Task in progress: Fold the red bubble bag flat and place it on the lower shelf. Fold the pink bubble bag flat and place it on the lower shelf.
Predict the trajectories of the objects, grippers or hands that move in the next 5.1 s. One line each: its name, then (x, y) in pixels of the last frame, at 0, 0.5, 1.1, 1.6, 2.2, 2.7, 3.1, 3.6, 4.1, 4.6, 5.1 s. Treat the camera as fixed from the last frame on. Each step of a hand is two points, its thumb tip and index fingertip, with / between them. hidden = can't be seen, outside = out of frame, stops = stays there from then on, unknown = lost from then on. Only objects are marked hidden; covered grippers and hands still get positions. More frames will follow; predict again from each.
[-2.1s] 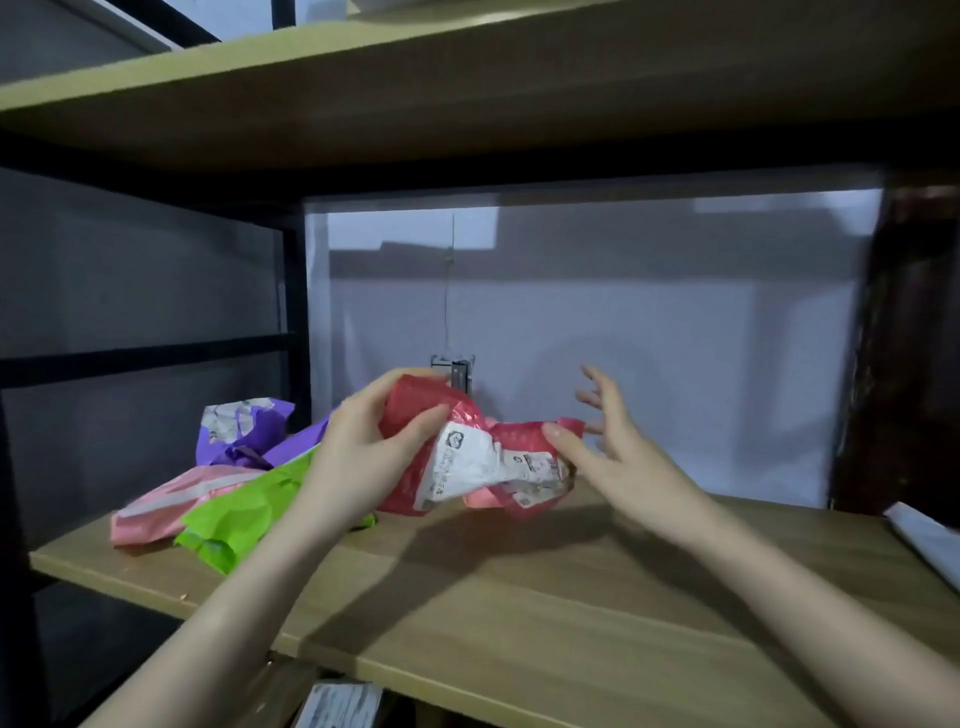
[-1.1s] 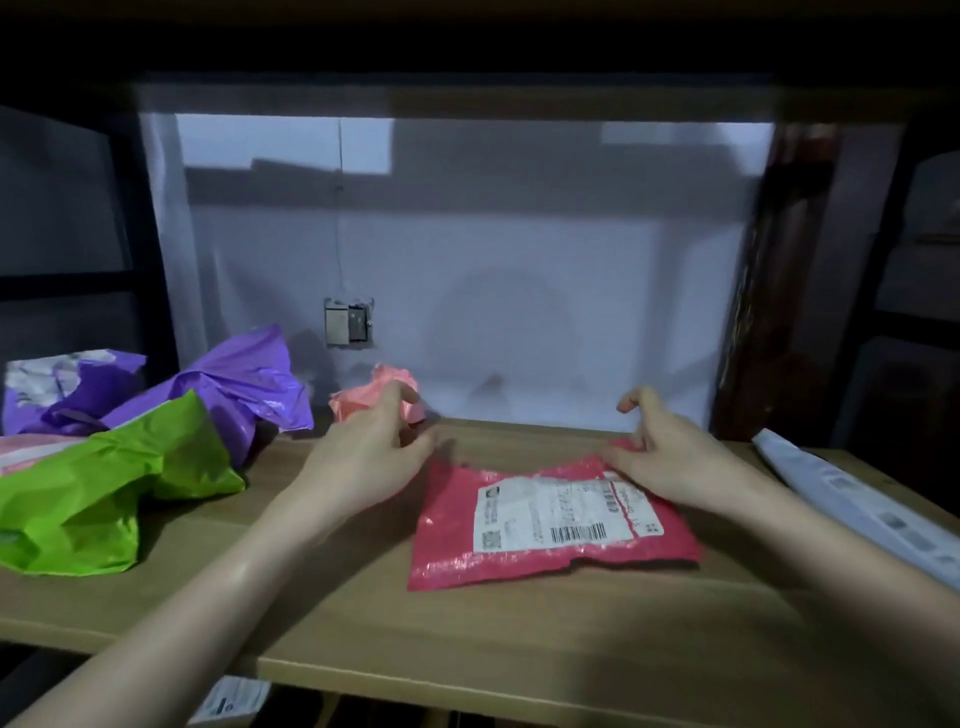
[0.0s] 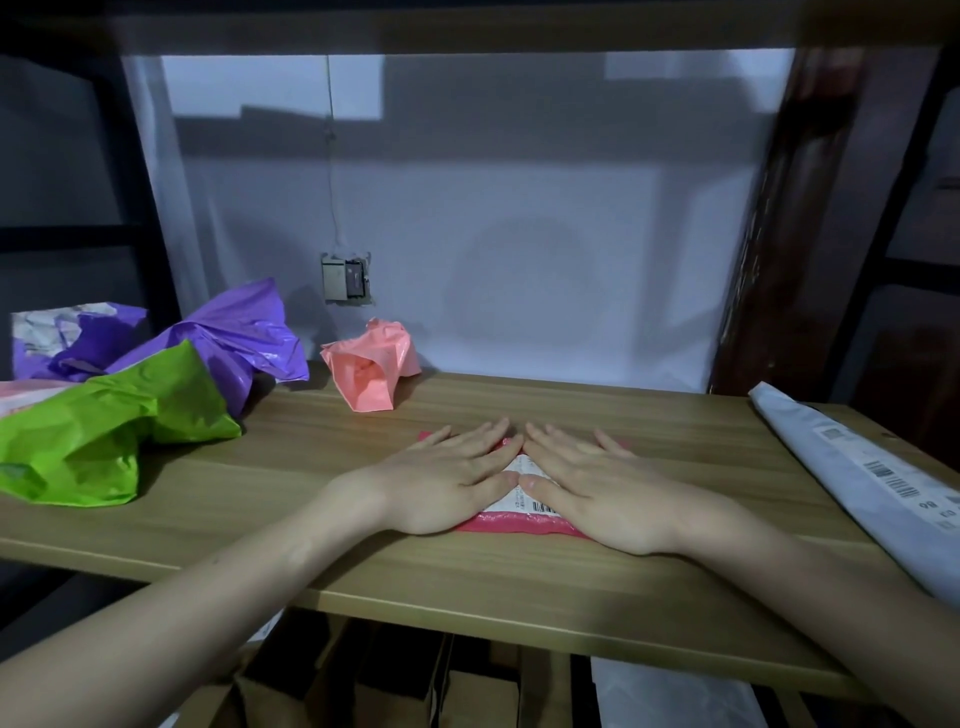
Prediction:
red bubble bag: (519, 488) (517, 488) (514, 489) (523, 487) (590, 679) outside outside outside (658, 713) stops
left hand: (518, 474)/(527, 431) (519, 478)/(519, 426) (520, 478)/(513, 421) (518, 483)/(520, 429) (659, 726)/(656, 670) outside/(599, 724) outside outside outside/(681, 705) outside (447, 534)/(455, 438)
right hand: (521, 479)/(514, 429) (520, 480)/(507, 428) (521, 472)/(506, 432) (567, 458)/(550, 409) (682, 702)/(659, 701) outside outside outside outside/(739, 725) outside (654, 581)/(622, 506)

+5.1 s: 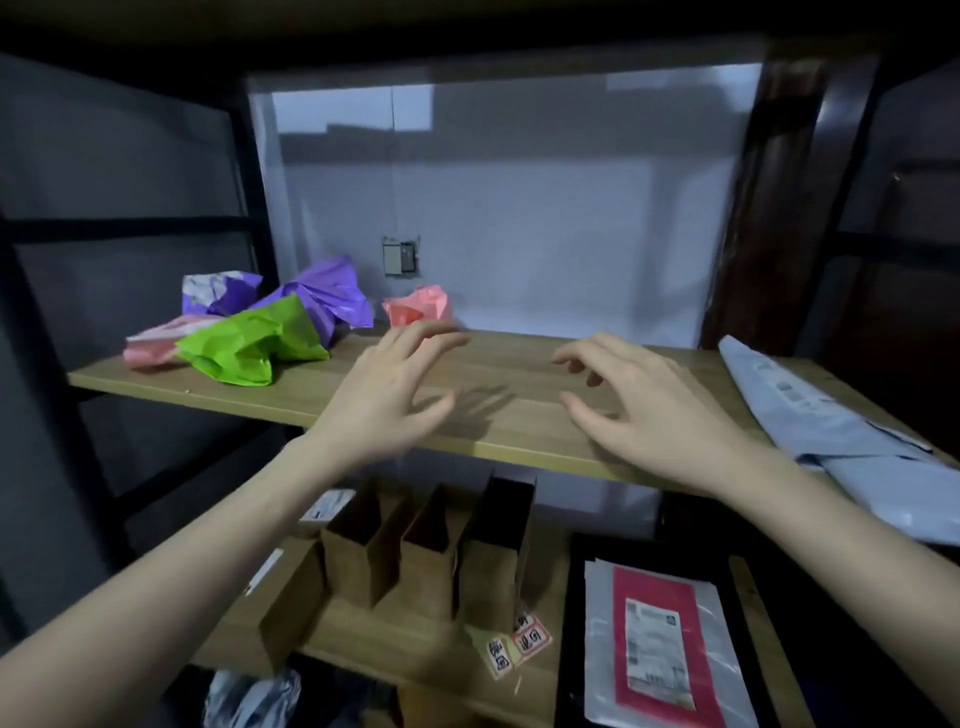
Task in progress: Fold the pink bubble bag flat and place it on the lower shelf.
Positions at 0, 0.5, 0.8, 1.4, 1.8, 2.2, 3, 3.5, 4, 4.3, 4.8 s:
pink bubble bag: (420, 308) (420, 308) (434, 318) (548, 278) (535, 285) (548, 302) (546, 365) (549, 376) stops
left hand: (455, 390)/(464, 340) (406, 316)/(427, 294) (433, 310)/(439, 313) (508, 281)/(505, 267) (485, 250)/(521, 261) (510, 280)/(510, 291) (510, 328)/(509, 307) (524, 329)/(530, 305) (538, 364)/(547, 346) stops
right hand: (556, 395)/(548, 364) (509, 312)/(500, 292) (515, 306)/(508, 291) (599, 263)/(615, 241) (584, 268)/(592, 275) (583, 287)/(588, 302) (584, 357)/(595, 341) (565, 329)/(560, 315) (546, 364)/(549, 346) stops

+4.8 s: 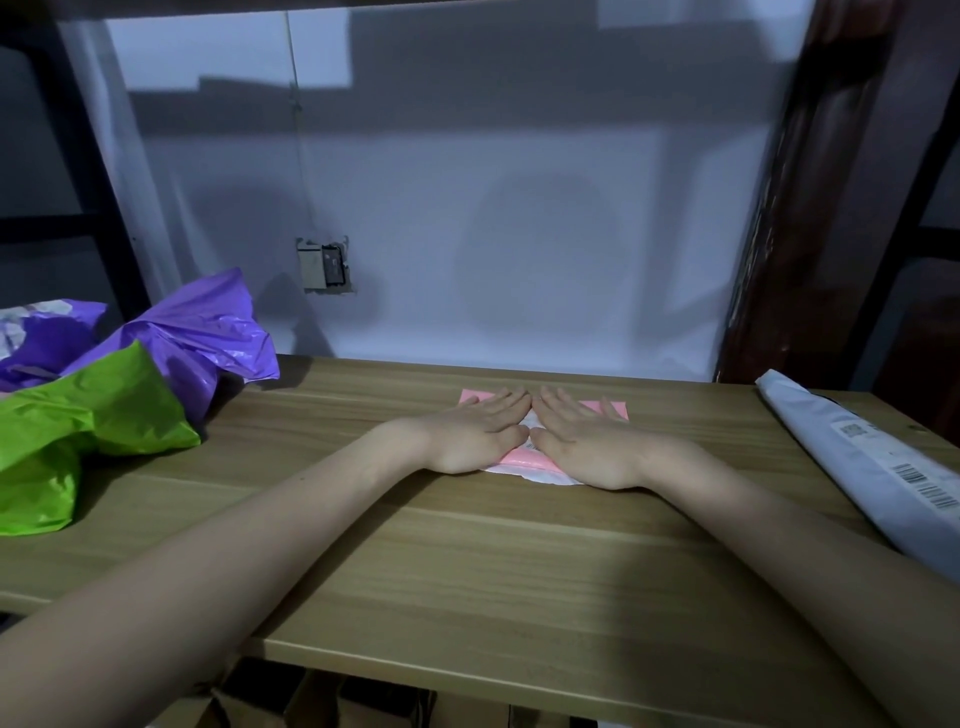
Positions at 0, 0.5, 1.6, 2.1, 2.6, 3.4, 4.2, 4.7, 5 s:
pink bubble bag: (535, 434) (535, 434) (539, 432) (535, 434) (597, 505) outside outside outside outside
left hand: (524, 426)/(530, 391) (524, 427)/(530, 392) (527, 428)/(531, 393) (515, 396)/(499, 354) (523, 417)/(536, 359) outside outside outside/(665, 717) outside/(660, 722)
right hand: (534, 428)/(533, 391) (533, 427)/(535, 391) (535, 421)/(547, 389) (540, 403)/(547, 385) (620, 424)/(609, 424) outside outside outside/(711, 727) outside

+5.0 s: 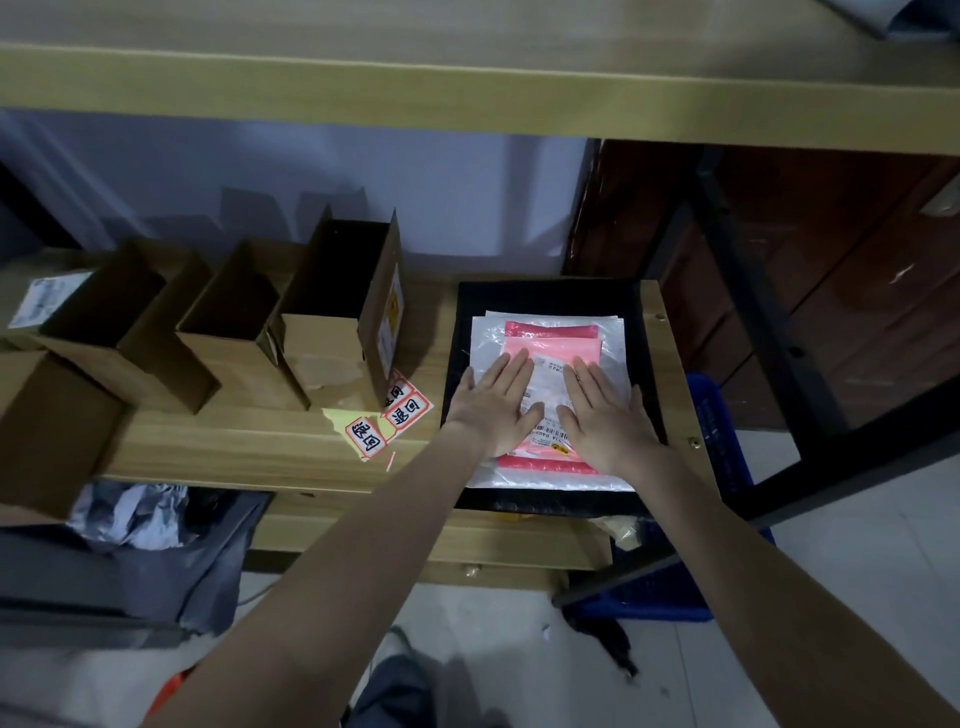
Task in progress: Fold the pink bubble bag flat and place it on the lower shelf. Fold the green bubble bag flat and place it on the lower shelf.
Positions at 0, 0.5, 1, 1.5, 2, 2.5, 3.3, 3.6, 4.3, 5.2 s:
pink bubble bag: (547, 395) (551, 396) (549, 375) stops
green bubble bag: outside outside outside outside outside outside outside outside outside (427, 29)
left hand: (540, 401)/(530, 354) (544, 408)/(532, 355) (532, 422)/(534, 324) (273, 370)/(329, 205) unknown
right hand: (560, 402)/(569, 361) (558, 404)/(564, 361) (562, 392)/(555, 326) (444, 338)/(336, 134) unknown

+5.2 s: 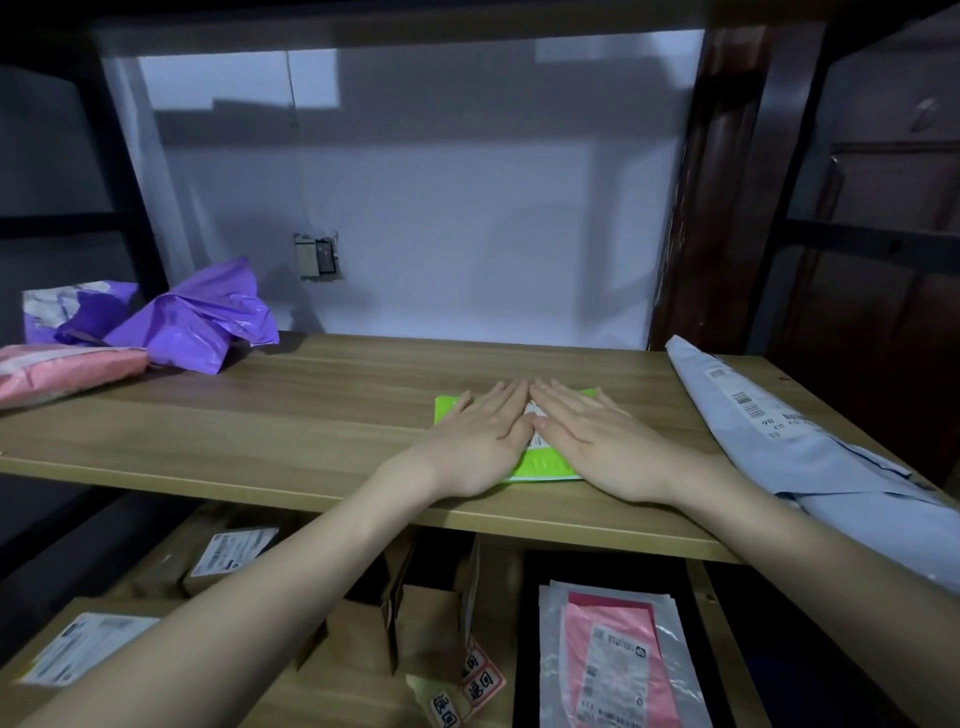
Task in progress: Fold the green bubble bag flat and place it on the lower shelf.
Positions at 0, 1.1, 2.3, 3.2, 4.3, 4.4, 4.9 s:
green bubble bag: (533, 435) (531, 436) (526, 470) (625, 720) (619, 675) stops
left hand: (529, 413)/(527, 377) (529, 414)/(524, 385) (540, 437)/(502, 384) (588, 652)/(591, 612) (601, 660)/(588, 606) (601, 665)/(590, 615) (603, 677)/(590, 625)
right hand: (535, 418)/(528, 379) (533, 418)/(527, 386) (576, 429)/(597, 392) (637, 643)/(664, 563) (635, 673)/(645, 621) (621, 676)/(632, 620) (617, 686)/(625, 629)

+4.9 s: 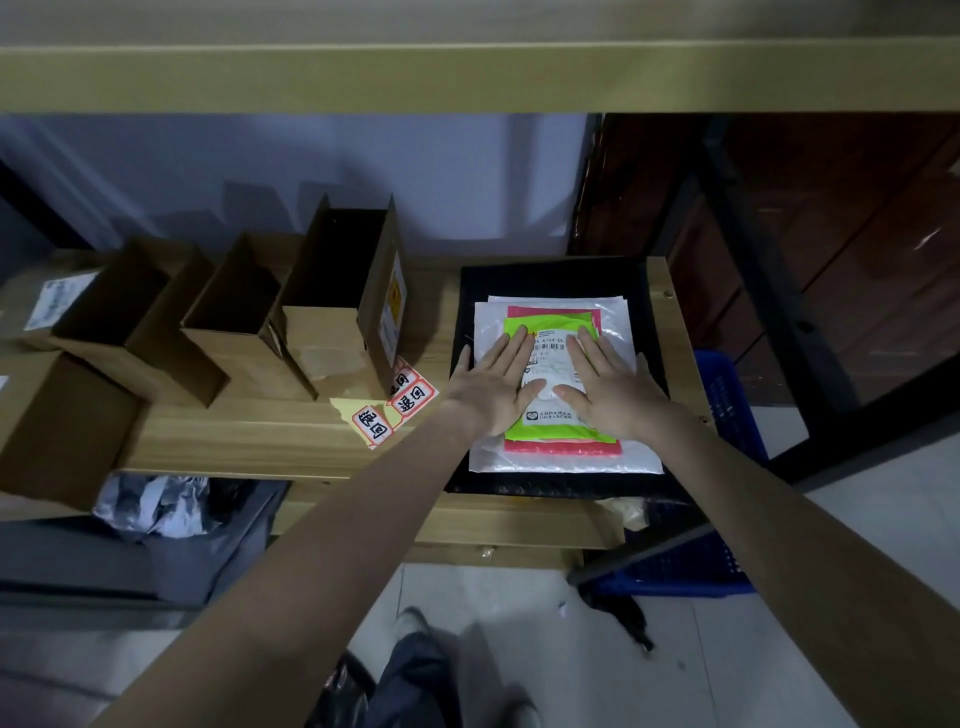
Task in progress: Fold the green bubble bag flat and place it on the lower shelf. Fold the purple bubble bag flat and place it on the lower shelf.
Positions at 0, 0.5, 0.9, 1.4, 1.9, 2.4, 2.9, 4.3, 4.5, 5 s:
green bubble bag: (554, 380) (566, 354) stops
left hand: (542, 379)/(531, 333) (498, 359)/(500, 269) (377, 371)/(383, 236) unknown
right hand: (556, 384)/(570, 334) (571, 354)/(576, 288) (459, 309)/(449, 229) unknown

